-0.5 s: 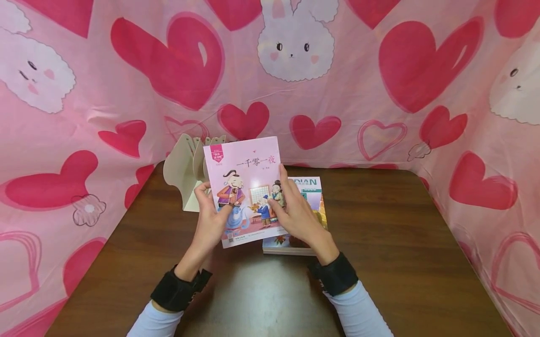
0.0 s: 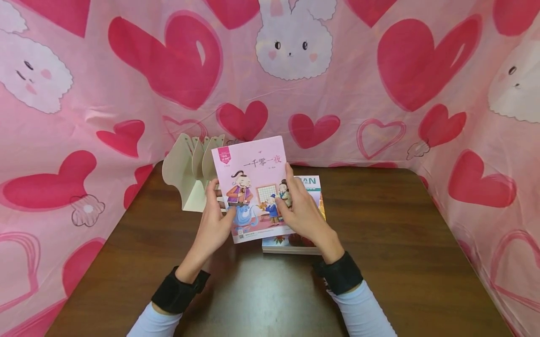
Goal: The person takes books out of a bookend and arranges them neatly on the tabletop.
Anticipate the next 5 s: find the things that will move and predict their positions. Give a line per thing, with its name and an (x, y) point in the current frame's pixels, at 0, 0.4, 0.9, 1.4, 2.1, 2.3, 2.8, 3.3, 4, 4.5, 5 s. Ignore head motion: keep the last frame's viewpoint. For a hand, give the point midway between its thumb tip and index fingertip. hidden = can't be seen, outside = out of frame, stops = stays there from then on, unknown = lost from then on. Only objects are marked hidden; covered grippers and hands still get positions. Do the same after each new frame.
pink illustrated storybook: (252, 188) (256, 188) (262, 190) (266, 193) (277, 197) (280, 199) (286, 201) (289, 202) (291, 203) stops
left hand: (227, 193) (228, 189) (234, 189) (239, 191) (249, 194) (252, 195) (259, 196) (262, 197) (267, 202) (270, 205) (271, 207)
right hand: (280, 183) (281, 183) (285, 184) (288, 186) (296, 191) (299, 192) (305, 194) (307, 195) (311, 196) stops

